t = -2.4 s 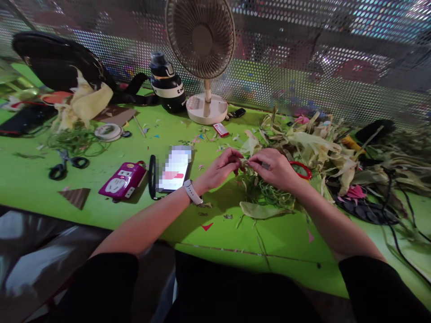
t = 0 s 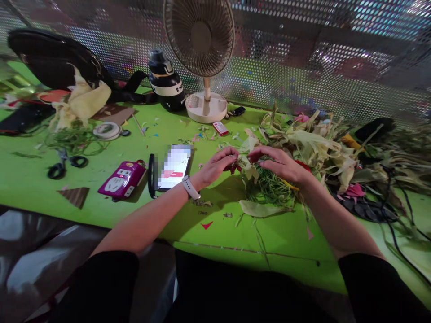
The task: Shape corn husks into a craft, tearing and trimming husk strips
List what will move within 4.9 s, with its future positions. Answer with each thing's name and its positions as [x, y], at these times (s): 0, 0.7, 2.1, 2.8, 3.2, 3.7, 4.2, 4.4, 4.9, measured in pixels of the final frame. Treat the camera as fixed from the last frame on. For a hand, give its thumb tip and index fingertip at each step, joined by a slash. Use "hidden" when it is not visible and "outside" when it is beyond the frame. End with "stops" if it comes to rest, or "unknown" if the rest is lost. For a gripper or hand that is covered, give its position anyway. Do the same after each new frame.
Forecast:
knotted pale corn husk strip: [244, 161] [244, 163] [244, 153] [240, 158] [242, 155] [242, 159] [246, 167] [247, 171] [245, 163]
left hand: [238, 158]/[238, 160] [244, 161]/[241, 165] [230, 155]/[233, 153] [239, 152]/[235, 155] [239, 152]/[235, 155] [241, 156]/[240, 157] [249, 167]/[246, 169] [250, 174]/[247, 177] [243, 158]/[241, 161]
right hand: [258, 164]/[248, 158] [253, 161]/[249, 165] [253, 149]/[257, 152] [247, 160]/[248, 163] [248, 159]/[250, 160] [252, 156]/[254, 158] [247, 161]/[251, 163] [243, 161]/[249, 163] [249, 166]/[251, 157]

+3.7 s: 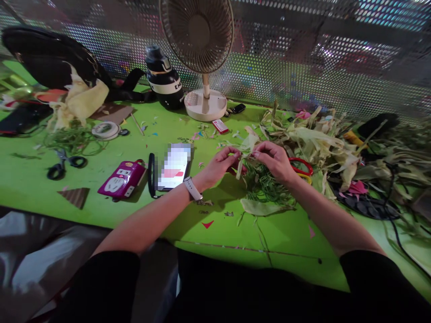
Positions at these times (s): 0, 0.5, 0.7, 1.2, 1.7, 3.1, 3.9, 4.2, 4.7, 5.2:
knotted pale corn husk strip: [243, 158] [247, 166] [248, 170] [245, 162] [246, 160] [247, 155] [241, 154] stops
left hand: [242, 154]/[241, 155] [250, 166]/[247, 168] [251, 173]/[248, 176] [244, 157]/[242, 160] [245, 156]/[241, 160] [246, 159]/[237, 164] [242, 154]/[239, 155] [244, 159]/[239, 154] [243, 158]/[241, 155] [243, 162]/[245, 160]
right hand: [252, 154]/[255, 157] [248, 159]/[252, 162] [244, 160]/[250, 161] [250, 164]/[252, 156] [250, 160]/[252, 162] [255, 147]/[258, 155] [235, 168]/[240, 174] [233, 170]/[235, 177] [232, 183]/[239, 190] [247, 152]/[250, 164]

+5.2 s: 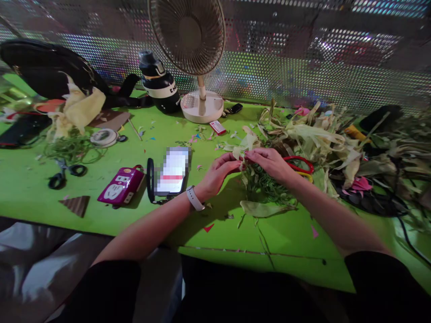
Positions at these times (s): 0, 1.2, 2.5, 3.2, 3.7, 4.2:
knotted pale corn husk strip: [241, 156] [246, 156] [249, 162] [243, 161] stops
left hand: [241, 164]/[244, 161] [249, 171]/[239, 173] [243, 159]/[244, 162] [243, 160]/[238, 160] [242, 158]/[241, 159] [243, 159]/[239, 166]
right hand: [244, 153]/[249, 165] [251, 152]/[258, 162] [253, 154]/[258, 158] [249, 161]/[248, 165] [251, 161]/[248, 165] [253, 160]/[253, 165]

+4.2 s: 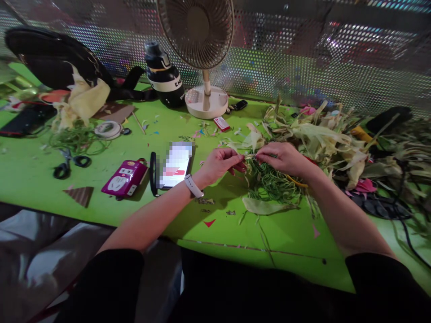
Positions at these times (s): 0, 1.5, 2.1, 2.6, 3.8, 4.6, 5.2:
left hand: [247, 156]/[242, 163] [247, 163]/[247, 162] [250, 167]/[245, 171] [256, 178]/[249, 180] [250, 170]/[245, 173] [244, 150]/[246, 167] [240, 148]/[242, 152]
right hand: [256, 157]/[256, 163] [253, 158]/[251, 160] [251, 160]/[252, 166] [247, 152]/[252, 162] [249, 160]/[254, 162] [253, 148]/[256, 151] [247, 160]/[250, 162]

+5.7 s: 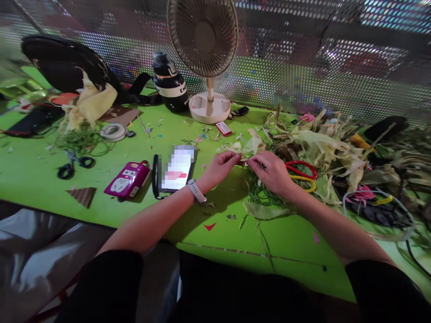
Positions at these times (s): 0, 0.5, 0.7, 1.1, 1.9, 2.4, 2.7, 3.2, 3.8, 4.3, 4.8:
left hand: [244, 156]/[242, 164] [250, 164]/[250, 172] [250, 162]/[252, 169] [248, 162]/[249, 169] [249, 162]/[249, 166] [248, 165]/[246, 162] [245, 164]/[242, 162] [245, 158]/[238, 158] [242, 157]/[237, 150] [247, 167]/[247, 165] [251, 167]/[248, 167]
right hand: [247, 162]/[248, 167] [252, 158]/[250, 159] [254, 156]/[253, 158] [255, 156]/[253, 157] [254, 156]/[253, 156] [252, 157]/[251, 158] [251, 158]/[249, 159] [245, 167]/[250, 146] [253, 166]/[251, 167] [254, 159]/[253, 161] [252, 158]/[251, 159]

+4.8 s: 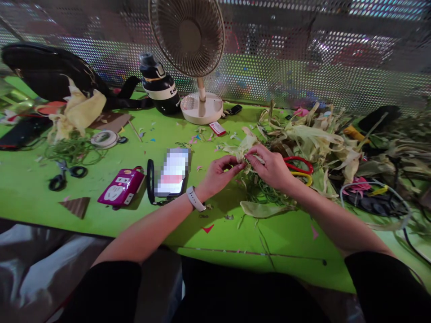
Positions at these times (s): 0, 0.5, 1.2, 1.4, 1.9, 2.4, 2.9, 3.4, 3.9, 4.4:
knotted pale corn husk strip: [242, 157] [241, 158] [239, 155] [241, 159] [245, 171] [245, 166] [248, 162] [248, 165] [246, 165] [244, 167]
left hand: [246, 166]/[244, 166] [241, 160]/[241, 158] [238, 156]/[237, 153] [240, 161]/[238, 161] [245, 176]/[244, 181] [248, 172]/[245, 173] [245, 166]/[241, 169] [247, 170]/[243, 171] stops
right hand: [247, 157]/[246, 158] [243, 164]/[243, 155] [245, 160]/[247, 162] [248, 161]/[248, 163] [244, 162]/[245, 164] [245, 165]/[241, 155] [255, 158]/[252, 148] [255, 166]/[254, 163] [246, 167]/[240, 164] [244, 166]/[242, 168]

